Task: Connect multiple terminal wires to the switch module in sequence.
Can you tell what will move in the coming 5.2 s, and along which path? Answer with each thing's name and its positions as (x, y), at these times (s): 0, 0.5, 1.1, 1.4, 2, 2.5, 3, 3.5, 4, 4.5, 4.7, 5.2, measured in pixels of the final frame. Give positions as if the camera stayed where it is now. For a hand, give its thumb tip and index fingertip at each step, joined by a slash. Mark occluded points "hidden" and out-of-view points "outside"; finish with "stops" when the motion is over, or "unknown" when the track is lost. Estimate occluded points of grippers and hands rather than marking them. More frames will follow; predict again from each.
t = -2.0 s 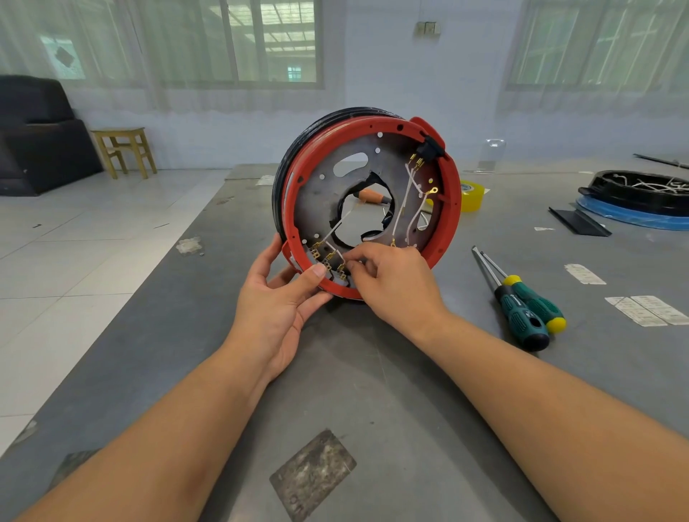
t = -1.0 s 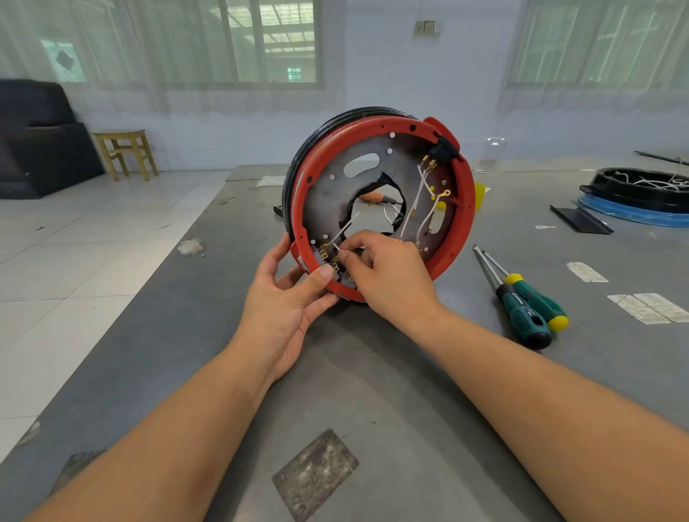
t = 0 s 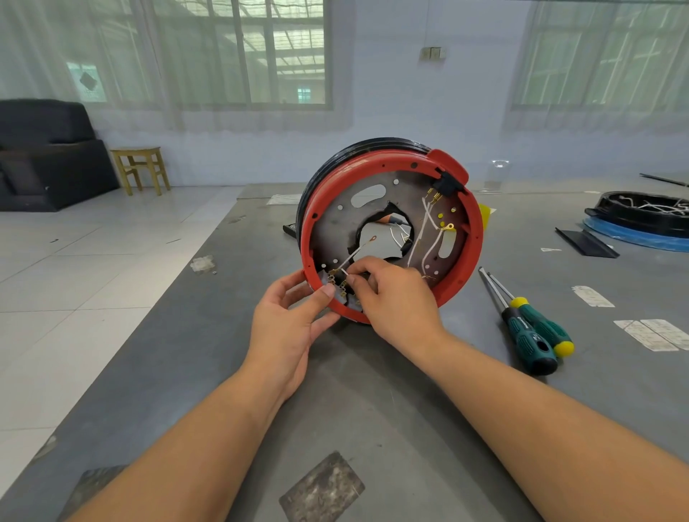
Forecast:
round red and black appliance housing: (390, 230) (387, 229) (382, 227) (374, 226) (367, 226) (371, 225) (390, 229) (390, 229) (390, 229) (388, 227) (382, 227) (376, 226)

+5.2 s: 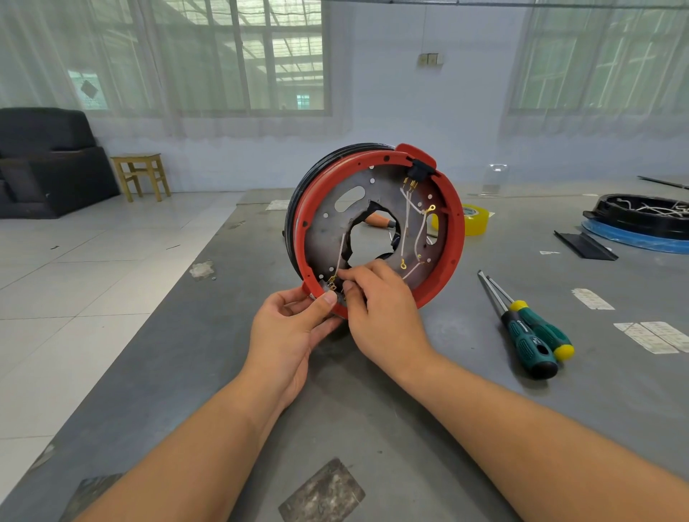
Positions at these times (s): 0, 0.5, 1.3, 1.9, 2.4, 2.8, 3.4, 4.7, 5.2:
round red and black appliance housing: (375, 230) (374, 230) (336, 224) (344, 225) (351, 228) (360, 229) (367, 230) (347, 295) (349, 295)
left hand: (331, 295)/(317, 287) (331, 297)/(314, 288) (309, 277)/(298, 292) (315, 282)/(303, 290) (319, 284)/(306, 290) (328, 288)/(312, 291) (337, 293)/(322, 296) (323, 288)/(313, 295) (338, 308)/(331, 299)
right hand: (352, 282)/(342, 272) (351, 285)/(341, 274) (351, 303)/(361, 273) (349, 311)/(350, 273) (351, 314)/(353, 279) (340, 316)/(344, 279) (338, 308)/(347, 281) (350, 311)/(357, 296) (376, 303)/(376, 301)

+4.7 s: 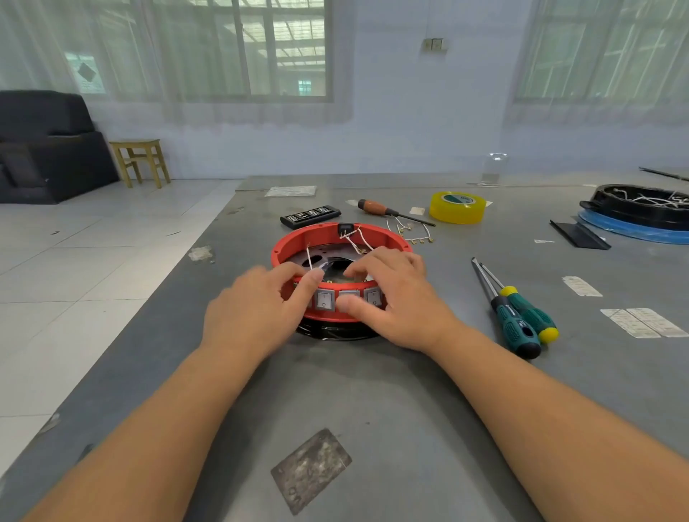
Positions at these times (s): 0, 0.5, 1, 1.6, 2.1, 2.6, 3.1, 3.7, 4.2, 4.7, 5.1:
round red and black appliance housing: (340, 278) (343, 278) (341, 279) (341, 280) (341, 281) (339, 280) (339, 279) (324, 228) (325, 227) (279, 208) (280, 207)
left hand: (317, 270)/(308, 277) (331, 289)/(325, 281) (317, 293)/(322, 272) (335, 294)/(326, 281) (313, 293)/(319, 274) (303, 292)/(312, 274) (290, 262)/(275, 258) (265, 276)/(248, 240) (288, 259)/(249, 225) (275, 244)/(266, 252) (279, 239)/(258, 248)
right hand: (343, 292)/(350, 278) (368, 285)/(369, 285) (363, 283)/(364, 283) (338, 296)/(358, 289) (364, 290)/(354, 264) (371, 288)/(358, 264) (393, 247)/(398, 272) (378, 262)/(393, 220) (375, 256)/(394, 216) (365, 278)/(366, 263) (363, 243)/(382, 229)

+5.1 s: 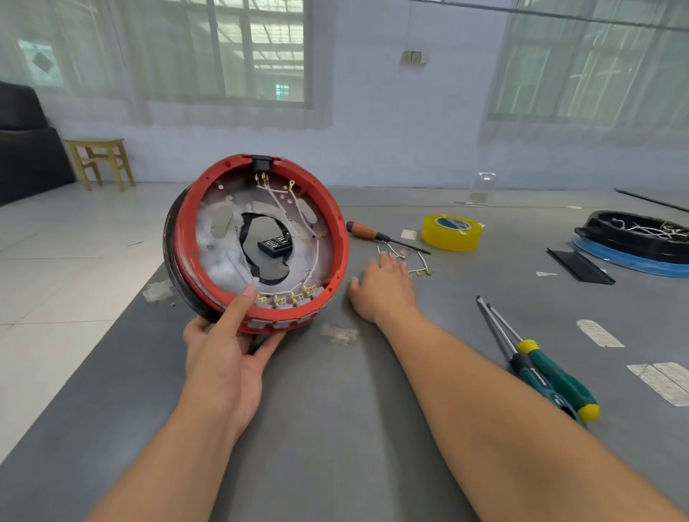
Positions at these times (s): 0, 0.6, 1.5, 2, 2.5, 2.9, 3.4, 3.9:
round red and black appliance housing: (258, 244) (258, 242) (247, 260) (233, 257) (236, 257) (235, 256) (234, 256) (241, 256)
long white wire with brass terminals: (379, 251) (374, 266) (315, 359) (319, 362) (311, 365) (330, 360) (328, 372) (342, 388)
left hand: (257, 288)/(230, 294) (255, 287)/(229, 292) (229, 308)/(232, 307) (222, 305)/(229, 304) (228, 306)/(230, 303) (221, 305)/(224, 302) (224, 305)/(226, 302) (230, 306)/(225, 305)
right hand: (355, 277)/(376, 260) (354, 288)/(358, 295) (352, 377)/(318, 377) (377, 362)/(359, 359) (336, 365)/(346, 367) (372, 361)/(367, 363) (377, 361)/(363, 362) (385, 353)/(372, 355)

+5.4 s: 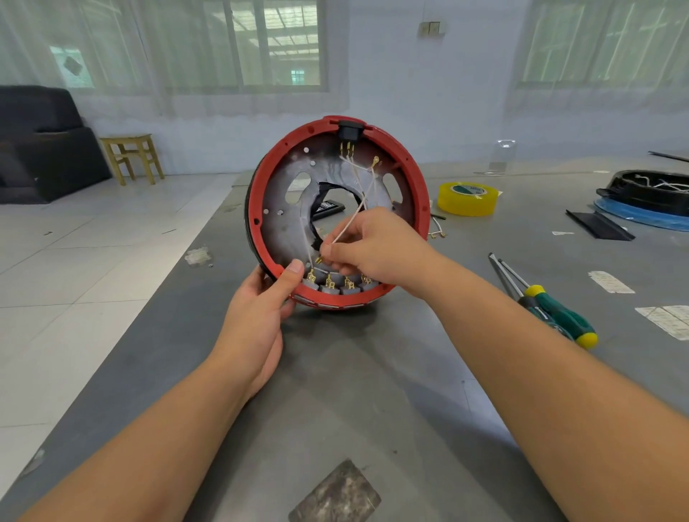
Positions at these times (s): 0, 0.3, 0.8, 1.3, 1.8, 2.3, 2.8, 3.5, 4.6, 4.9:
round red and black appliance housing: (338, 212) (337, 212) (342, 212) (339, 211) (338, 211) (338, 211) (337, 211) (305, 204) (294, 204) (270, 201)
long white wire with brass terminals: (349, 223) (339, 218) (335, 217) (330, 218) (330, 220) (322, 224) (317, 224) (294, 217) (277, 214) (255, 210)
left hand: (303, 264)/(302, 255) (299, 273)/(299, 268) (290, 272)/(289, 267) (291, 284)/(286, 276) (291, 284)/(287, 276) (293, 286)/(287, 279) (292, 285)/(286, 278) (279, 273)/(270, 268) (277, 271)/(262, 257) (265, 267)/(255, 260)
right hand: (329, 251)/(328, 257) (322, 254)/(326, 264) (322, 256)/(321, 268) (315, 262)/(315, 270) (315, 265)/(317, 271) (311, 270)/(316, 275) (310, 265)/(317, 271) (354, 250)/(365, 246) (340, 261)/(349, 256) (349, 253)/(351, 256)

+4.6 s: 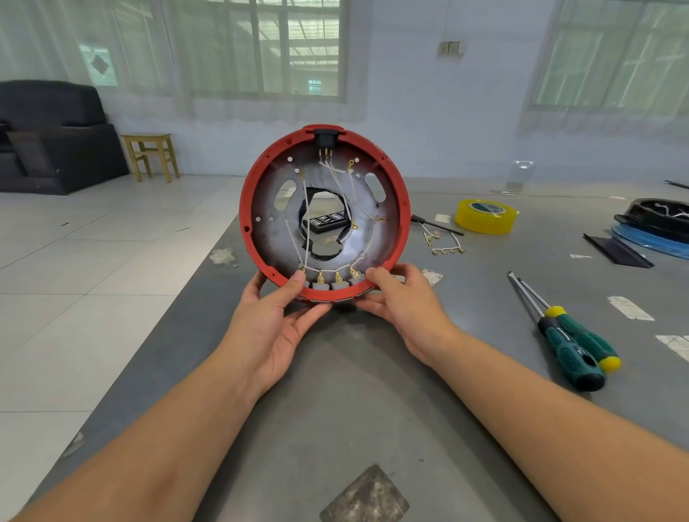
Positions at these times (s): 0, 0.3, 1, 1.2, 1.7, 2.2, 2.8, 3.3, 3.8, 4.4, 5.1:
round red and black appliance housing: (325, 213) (302, 208) (301, 207) (303, 208) (305, 208) (302, 212) (308, 211) (325, 210) stops
long white wire with brass terminals: (308, 222) (287, 217) (289, 216) (290, 216) (293, 215) (291, 223) (295, 220) (310, 222) stops
short white wire with brass terminals: (428, 234) (428, 234) (428, 234) (422, 230) (394, 248) (358, 337) (360, 342) (364, 357) (367, 354) (377, 337) (379, 336)
left hand: (306, 276)/(290, 262) (295, 272)/(283, 264) (297, 269)/(285, 262) (298, 270)/(285, 262) (299, 271)/(286, 264) (295, 276)/(276, 267) (299, 277)/(283, 269) stops
right hand: (366, 270)/(373, 266) (375, 263)/(374, 267) (403, 251)/(431, 253) (402, 249)/(427, 241) (397, 263)/(401, 268) (382, 350)/(369, 345) (373, 344)/(374, 346) (378, 342)/(382, 349) (377, 348)/(373, 343) (383, 336)/(384, 325) (398, 328)/(378, 326)

